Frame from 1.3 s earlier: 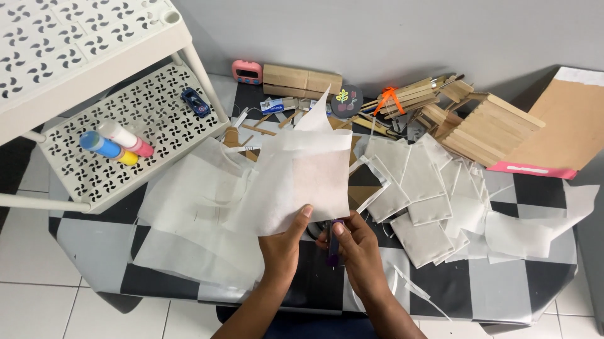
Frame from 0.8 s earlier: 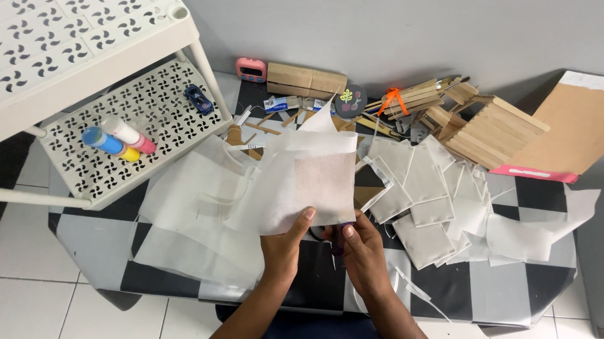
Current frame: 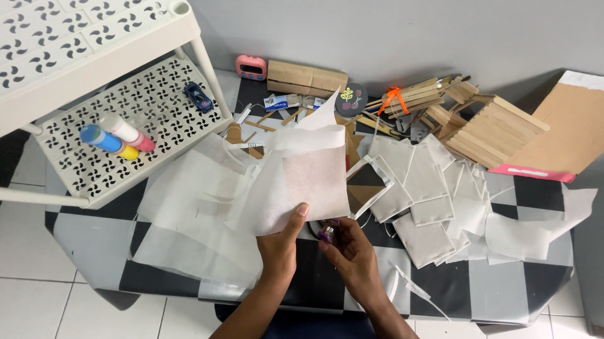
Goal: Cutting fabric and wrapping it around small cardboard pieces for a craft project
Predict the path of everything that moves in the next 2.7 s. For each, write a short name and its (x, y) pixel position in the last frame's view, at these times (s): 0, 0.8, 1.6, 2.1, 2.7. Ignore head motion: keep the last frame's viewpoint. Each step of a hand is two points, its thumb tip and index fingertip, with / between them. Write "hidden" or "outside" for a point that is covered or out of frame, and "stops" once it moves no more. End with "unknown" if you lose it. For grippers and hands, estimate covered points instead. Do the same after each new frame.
cardboard piece wrapped in white fabric: (297, 179) (302, 182) stops
small purple stapler: (329, 234) (358, 229) (329, 239) stops
left hand: (306, 207)/(290, 193) (311, 211)/(296, 230) (314, 213)/(312, 217) (314, 211)/(312, 230) (317, 212)/(314, 234)
right hand: (322, 244)/(328, 224) (335, 219)/(340, 235) (331, 225)/(328, 240) (333, 230)/(325, 226) (331, 235)/(328, 230)

